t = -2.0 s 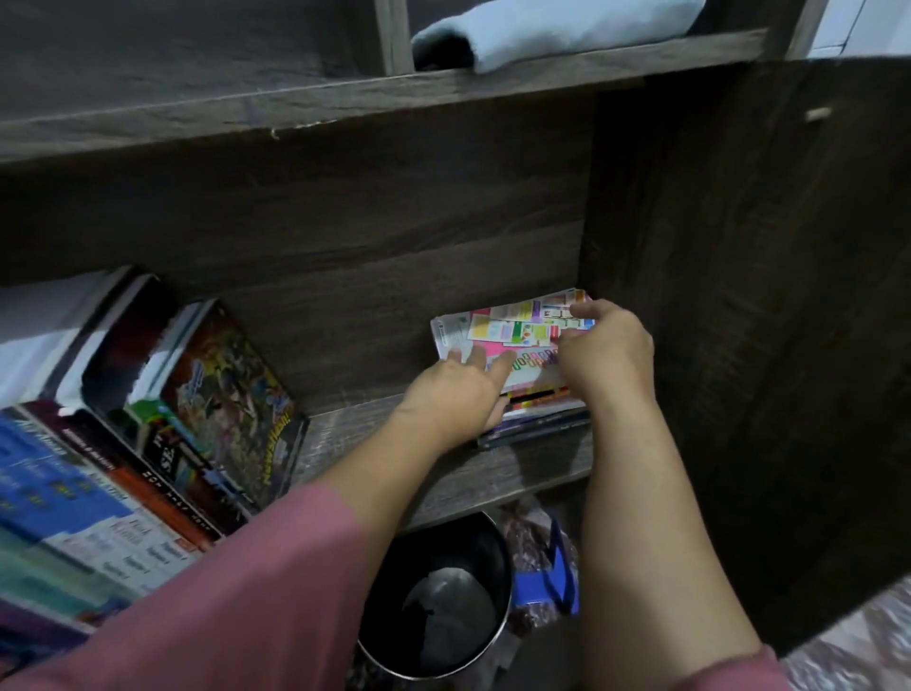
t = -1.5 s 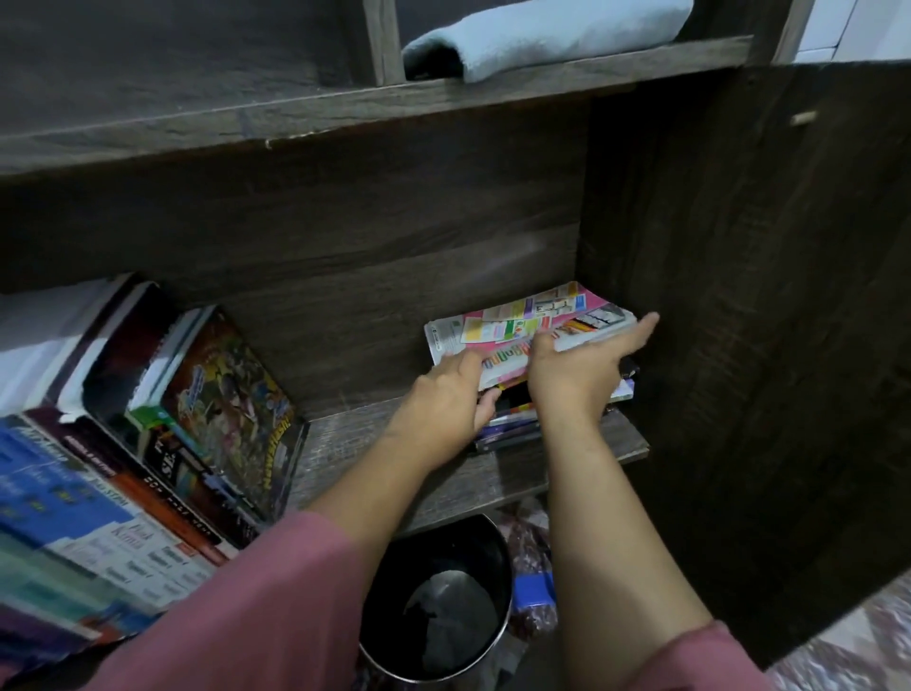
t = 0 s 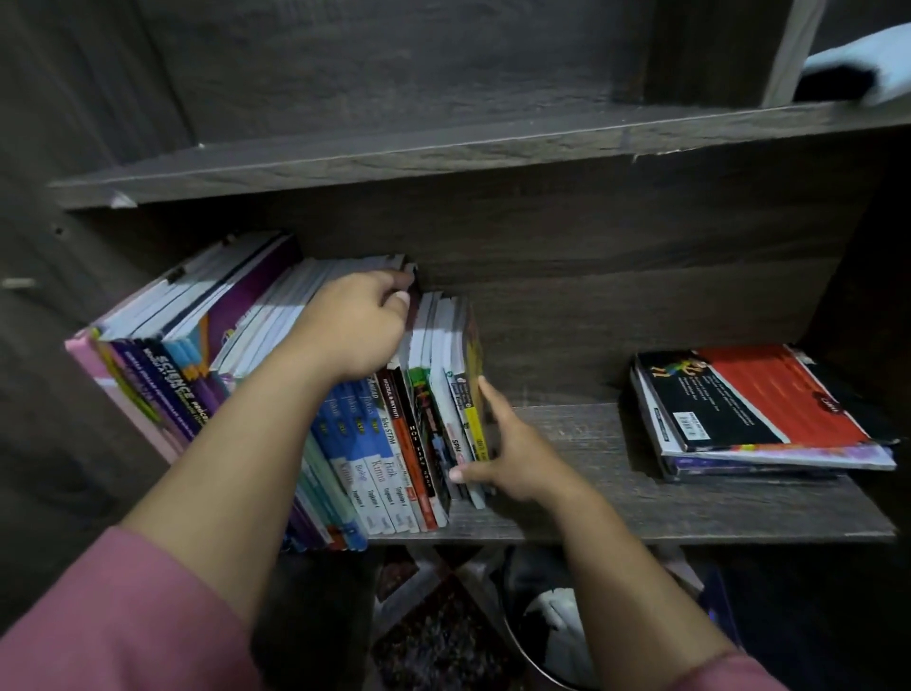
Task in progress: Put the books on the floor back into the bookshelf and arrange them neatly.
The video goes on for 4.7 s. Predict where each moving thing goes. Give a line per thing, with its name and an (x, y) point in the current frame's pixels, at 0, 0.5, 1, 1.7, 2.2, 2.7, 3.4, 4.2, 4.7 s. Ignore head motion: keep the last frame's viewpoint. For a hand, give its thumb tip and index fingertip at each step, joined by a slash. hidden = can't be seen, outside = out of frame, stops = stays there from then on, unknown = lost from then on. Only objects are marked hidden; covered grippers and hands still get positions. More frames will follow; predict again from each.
red and black comic books: (757, 398) (757, 398) (757, 398) (757, 398) (757, 398) (784, 387) (597, 393) (485, 409) (484, 408)
left hand: (402, 286)/(407, 265) (400, 281)/(406, 271) (403, 280)/(413, 273) (431, 302)/(425, 286) (705, 458)/(699, 400) (701, 429)/(681, 394) (421, 305)/(395, 294) (409, 298)/(412, 283) (417, 306)/(422, 302)
right hand: (446, 474)/(480, 370) (451, 458)/(477, 351) (451, 429)/(450, 326) (546, 392)/(548, 340) (764, 418)/(756, 371) (814, 370)/outside (583, 357)/(610, 319) (469, 484)/(503, 388) (478, 448)/(499, 338)

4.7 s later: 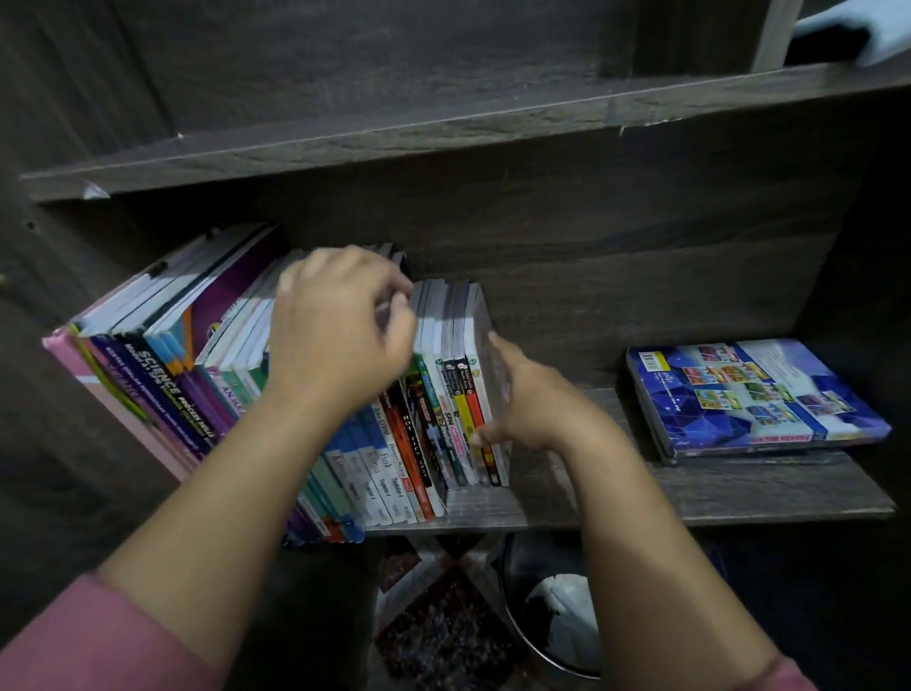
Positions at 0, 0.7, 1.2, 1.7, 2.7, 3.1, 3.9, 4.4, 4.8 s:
yellow cartoon book with white spine: (440, 396) (436, 367) (434, 341) (476, 536) (492, 378) (485, 388) (480, 405) stops
blue book with picture grid: (754, 395) (754, 395) (754, 395) (754, 395) (754, 395) (754, 395) (754, 395) (754, 395) (797, 383)
left hand: (403, 294)/(410, 290) (442, 420)/(425, 392) (461, 422)/(453, 405) (441, 403)/(426, 325) (414, 289)/(405, 262) (439, 377)/(413, 305) (536, 402)/(504, 324) (710, 446)/(691, 387) (734, 431)/(702, 384)
right hand: (472, 437)/(491, 325) (479, 424)/(479, 325) (485, 426)/(481, 339) (511, 408)/(501, 352) (473, 483)/(507, 372) (458, 479)/(494, 366) (592, 399)/(610, 330) (773, 376)/(798, 334) (817, 405)/(851, 383)

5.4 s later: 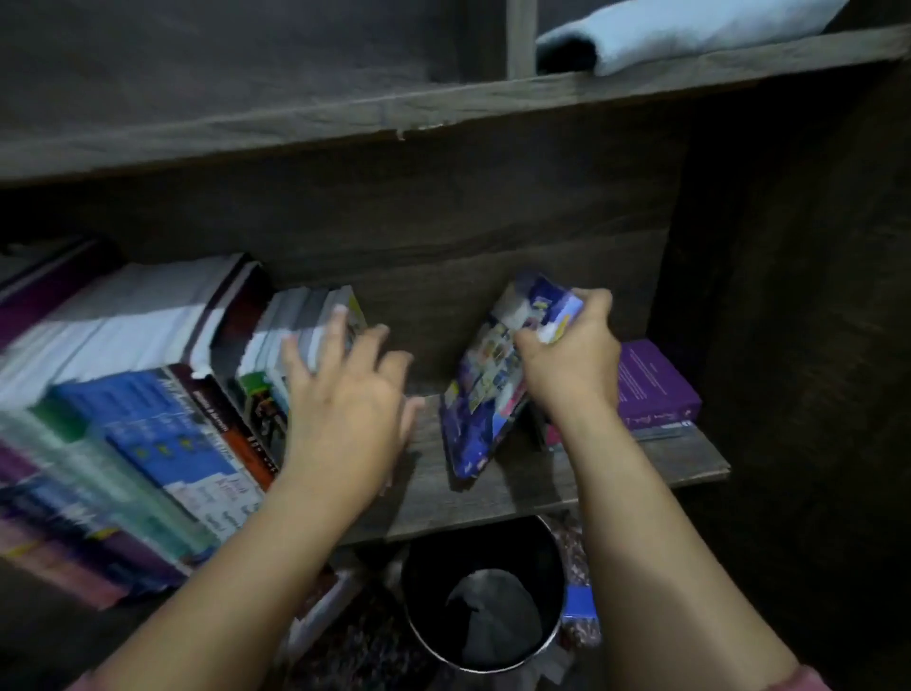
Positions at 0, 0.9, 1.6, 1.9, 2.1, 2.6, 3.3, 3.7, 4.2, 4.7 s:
blue book with picture grid: (498, 370) (343, 393) (356, 410) (358, 418) stops
dark Thailand book: hidden (380, 396) (380, 400) (383, 378) stops
thick purple novel with thin book: (648, 388) (648, 388) (648, 388) (648, 388) (648, 388) (611, 388) (577, 377) (468, 379) (342, 383) (351, 400)
left hand: (414, 409)/(396, 362) (268, 445)/(253, 388) (277, 443)/(260, 390) (377, 469)/(373, 426) (507, 470)/(505, 420) (588, 444)/(575, 378) (535, 462)/(525, 398) (393, 452)/(380, 387) (291, 502)/(300, 391) (310, 446)/(291, 342)
right hand: (525, 326)/(567, 299) (333, 411)/(360, 350) (358, 452)/(381, 373) (517, 418)/(522, 363) (609, 435)/(610, 382) (644, 439)/(667, 385) (601, 350)/(645, 346) (471, 347)/(508, 301) (371, 384)/(395, 321) (385, 480)/(431, 379)

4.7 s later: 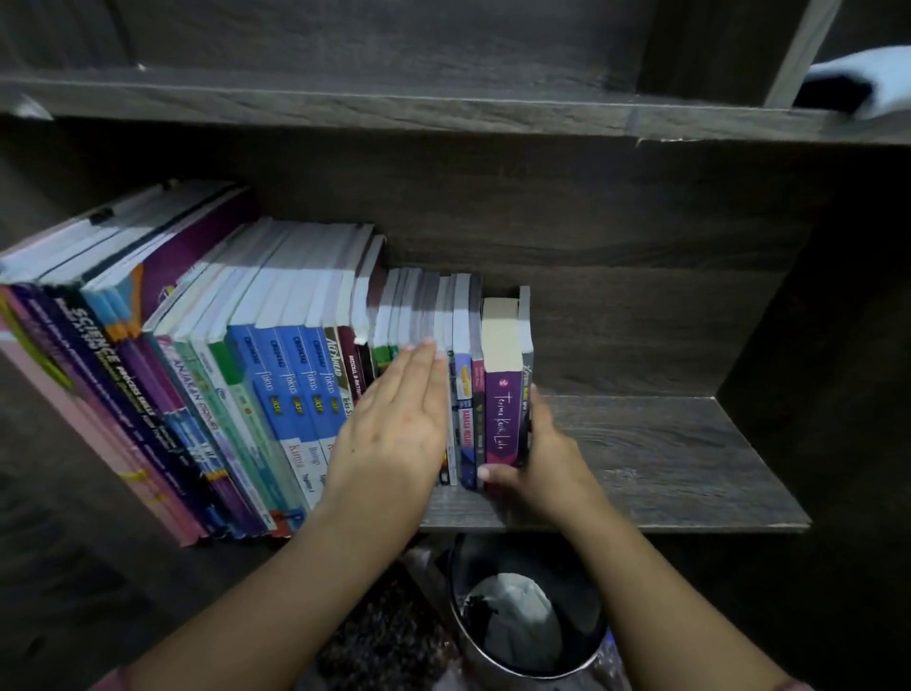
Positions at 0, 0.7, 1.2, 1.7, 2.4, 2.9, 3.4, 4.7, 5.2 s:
pink-backed comic books with yellow spine: (431, 414) (431, 414) (431, 414) (431, 414) (431, 414) (457, 400) (487, 389) (437, 365) (437, 365)
red and black comic books: (436, 410) (436, 410) (436, 410) (436, 410) (436, 410) (471, 404) (515, 410) (449, 363) (449, 363)
yellow cartoon book with white spine: (453, 420) (453, 420) (453, 420) (453, 420) (453, 420) (485, 371) (532, 376) (483, 431) (483, 431)
blue book with picture grid: (465, 406) (465, 406) (464, 344) (458, 332) (361, 594) (372, 587) (432, 457) (423, 324) (423, 324)
dark Thailand book: (480, 406) (480, 406) (480, 406) (480, 406) (480, 406) (490, 348) (540, 367) (481, 414) (481, 414)
thick purple novel with thin book: (504, 392) (510, 387) (496, 379) (496, 379) (496, 379) (502, 364) (550, 396) (508, 399) (506, 388)
left hand: (423, 427)/(438, 324) (462, 426)/(444, 337) (484, 421)/(472, 423) (489, 418)/(470, 308) (357, 447)/(394, 321) (373, 448)/(411, 327) (412, 385)/(424, 279) (437, 419)/(405, 331) (452, 418)/(465, 337)
right hand: (475, 472)/(528, 380) (476, 436)/(542, 316) (473, 424)/(514, 316) (517, 419)/(506, 323) (408, 377)/(448, 313) (444, 377)/(490, 315) (499, 381)/(528, 309) (481, 451)/(519, 365) (498, 418)/(524, 312)

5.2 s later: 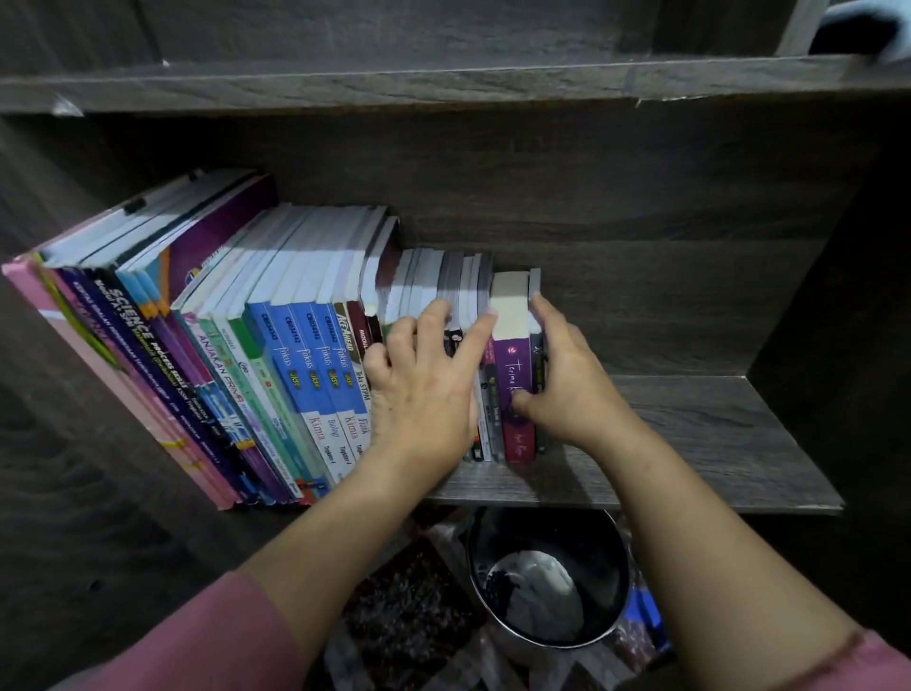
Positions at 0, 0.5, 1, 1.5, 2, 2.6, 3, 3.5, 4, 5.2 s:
yellow cartoon book with white spine: (483, 406) (483, 406) (483, 406) (483, 406) (483, 406) (483, 406) (492, 415) (550, 346) (538, 356) (490, 370)
dark Thailand book: (492, 392) (484, 331) (479, 303) (425, 483) (405, 494) (421, 498) (429, 499) (488, 431) (491, 382) (473, 368)
thick purple novel with thin book: (515, 370) (515, 370) (515, 370) (515, 370) (515, 370) (515, 370) (515, 358) (566, 368) (556, 364) (519, 364)
left hand: (463, 393)/(474, 313) (510, 384)/(486, 384) (485, 368)/(467, 274) (421, 372)/(446, 333) (415, 383)/(426, 331) (439, 392)/(444, 334) (447, 395)/(458, 341) (467, 366)/(486, 270) (521, 375)/(489, 286) (481, 413)/(446, 312)
right hand: (509, 394)/(535, 289) (510, 398)/(527, 295) (515, 385)/(530, 300) (493, 361)/(470, 300) (468, 338)/(494, 311) (469, 344)/(477, 304) (480, 333)/(491, 309) (538, 354)/(554, 285) (510, 373)/(536, 287) (508, 442)/(545, 355)

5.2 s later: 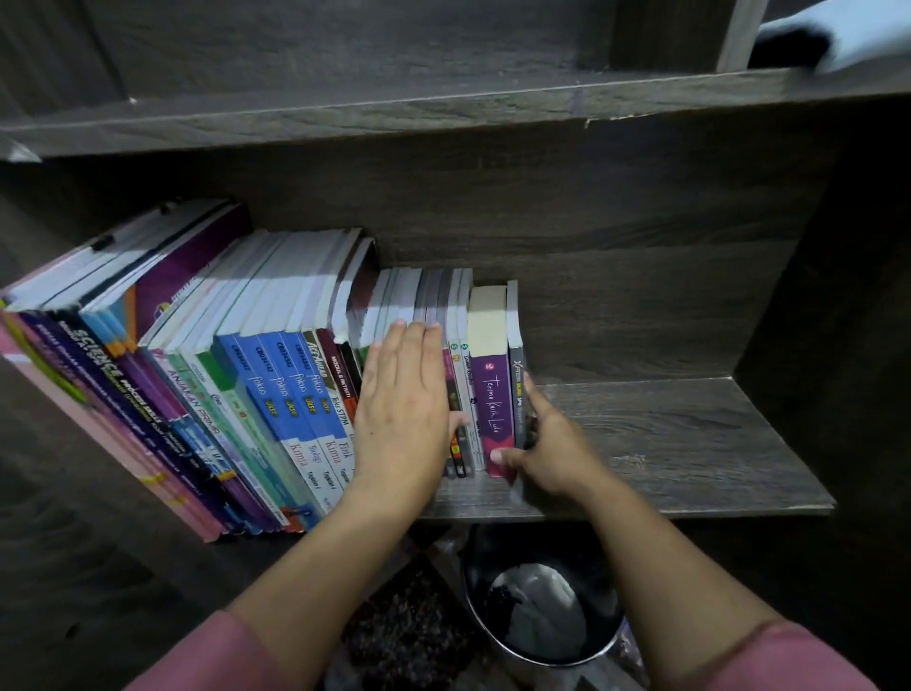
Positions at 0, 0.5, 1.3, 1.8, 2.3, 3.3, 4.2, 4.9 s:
thick purple novel with thin book: (494, 382) (490, 373) (481, 328) stops
left hand: (464, 431)/(422, 331) (425, 425)/(400, 344) (396, 405)/(335, 308) (393, 393)/(355, 314) (393, 398)/(352, 341) (407, 405)/(395, 373) (403, 388)/(374, 357) (423, 451)/(390, 440)
right hand: (494, 457)/(528, 367) (464, 448)/(524, 347) (444, 435)/(528, 321) (427, 405)/(455, 303) (434, 403)/(460, 307) (443, 404)/(430, 319) stops

